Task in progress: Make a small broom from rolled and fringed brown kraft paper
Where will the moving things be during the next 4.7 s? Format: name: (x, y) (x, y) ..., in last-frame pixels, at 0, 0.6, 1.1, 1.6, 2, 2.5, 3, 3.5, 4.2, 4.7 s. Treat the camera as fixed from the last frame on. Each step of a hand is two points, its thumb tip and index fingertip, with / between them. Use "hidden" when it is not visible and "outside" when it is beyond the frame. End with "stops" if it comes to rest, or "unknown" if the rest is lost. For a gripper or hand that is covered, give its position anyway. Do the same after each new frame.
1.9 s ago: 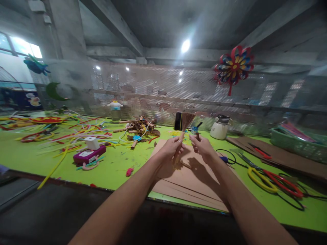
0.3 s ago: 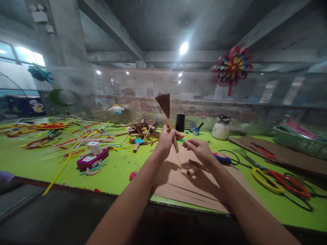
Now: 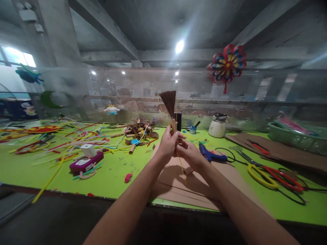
small brown paper broom: (173, 123) (172, 123) (174, 125) (170, 127) (163, 127) (171, 124) (167, 123) (168, 121) (160, 123) (159, 124)
left hand: (181, 132)/(179, 126) (177, 130)/(178, 130) (179, 133)/(179, 133) (173, 132)/(176, 132) (165, 130)/(167, 129) (175, 131)/(177, 129) (171, 129)/(173, 126) (167, 125)/(171, 126) (175, 151)/(174, 155) (179, 163)/(174, 160)
right hand: (176, 145)/(174, 145) (178, 145)/(176, 151) (178, 145)/(177, 144) (179, 147)/(180, 149) (176, 159)/(177, 161) (175, 154)/(170, 148) (171, 155)/(170, 157) (173, 150)/(175, 153) (182, 157)/(181, 163) (190, 166)/(186, 171)

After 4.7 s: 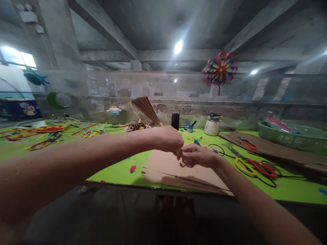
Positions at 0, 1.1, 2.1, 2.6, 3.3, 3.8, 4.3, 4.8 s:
small brown paper broom: (159, 123) (141, 125) (148, 115) (151, 115) (155, 114) (155, 114) (155, 115) (153, 119)
short rolled brown paper tube: (182, 165) (182, 165) (210, 168) (245, 189) (225, 178) stops
left hand: (175, 154)/(171, 151) (167, 147)/(168, 148) (178, 133)/(178, 132) unknown
right hand: (183, 156)/(181, 161) (202, 156)/(201, 159) (210, 172)/(212, 177) (248, 195)/(247, 194) (227, 184)/(226, 182) (225, 181)/(225, 180) stops

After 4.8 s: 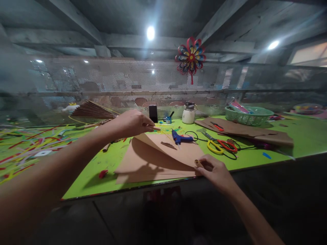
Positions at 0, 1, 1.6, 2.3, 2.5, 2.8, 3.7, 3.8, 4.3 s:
small brown paper broom: (113, 116) (111, 115) (113, 115) (123, 107) (123, 106) (122, 107) (123, 114) (120, 114) (118, 120)
short rolled brown paper tube: (198, 163) (198, 162) (196, 163) (192, 161) stops
left hand: (153, 129)/(154, 127) (152, 128)/(153, 126) (154, 127)/(154, 125) (162, 120)/(162, 119) (164, 119)/(163, 118) (163, 121)/(160, 121) (162, 130)/(162, 129) (159, 131)/(159, 130) (154, 137)/(155, 135)
right hand: (197, 167)/(198, 166) (197, 167)/(197, 165) (197, 167)/(197, 166) (193, 166)/(192, 165) stops

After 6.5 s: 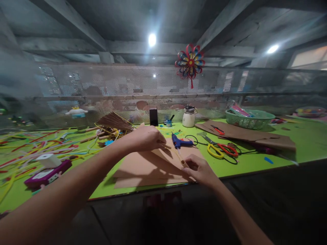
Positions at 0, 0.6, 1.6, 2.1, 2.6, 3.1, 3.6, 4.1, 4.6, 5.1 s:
small brown paper broom: (131, 128) (131, 128) (130, 133) (131, 134) (136, 132) (138, 135) (136, 139) (138, 140) (139, 140) (141, 143)
short rolled brown paper tube: (183, 163) (183, 163) (184, 163) (182, 164) (180, 163) (177, 162) (175, 161) (175, 161) (176, 160) (177, 161)
left hand: (164, 146)/(164, 147) (164, 147)/(160, 149) (160, 150)/(157, 153) (160, 152)/(157, 154) (168, 151)/(165, 152) (167, 154)/(167, 155) (165, 155)/(165, 156) (169, 157)/(166, 158) (167, 155)/(168, 157) (169, 157)/(170, 157)
right hand: (184, 169)/(184, 166) (184, 169)/(184, 167) (184, 169)/(184, 166) (183, 170)/(183, 167) (181, 168)/(181, 167) (179, 168)/(178, 165) (177, 168)/(177, 165) (176, 166)/(176, 164) stops

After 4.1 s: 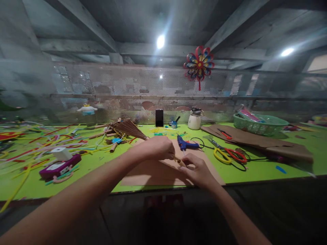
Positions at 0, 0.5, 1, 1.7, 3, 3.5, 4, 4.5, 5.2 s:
small brown paper broom: (146, 139) (147, 139) (148, 142) (151, 141) (152, 142) (153, 144) (155, 144) (149, 144) (149, 148)
left hand: (175, 158)/(173, 159) (174, 156)/(174, 157) (175, 158)/(176, 158) (176, 159)/(177, 161) (176, 159)/(178, 161) (179, 159)/(180, 161) (180, 159)/(180, 163) (175, 156)/(177, 154) unknown
right hand: (182, 167)/(182, 166) (182, 166)/(183, 165) (183, 166)/(183, 165) (184, 166)/(184, 165) (187, 167)/(187, 162) (189, 164)/(187, 159) (200, 153)/(188, 149) (189, 166)/(189, 170) (196, 170)/(193, 174)

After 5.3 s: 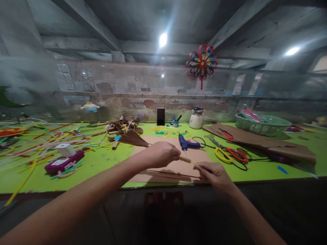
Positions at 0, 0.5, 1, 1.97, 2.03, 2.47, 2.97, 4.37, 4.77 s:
small brown paper broom: (151, 146) (150, 144) (150, 146) (155, 144) (153, 141) (163, 124) (159, 125) (161, 126) (161, 127)
left hand: (180, 158)/(178, 159) (178, 157)/(176, 159) (174, 160)/(174, 161) (165, 153)/(165, 156) (166, 151)/(167, 153) (153, 130)/(156, 126) (164, 132)/(166, 132) (165, 132)/(166, 133) (165, 135)/(166, 134)
right hand: (198, 168)/(194, 173) (191, 164)/(190, 166) (193, 171)/(195, 177) (190, 157)/(185, 157) (185, 157)/(180, 161) (169, 141)/(172, 147) unknown

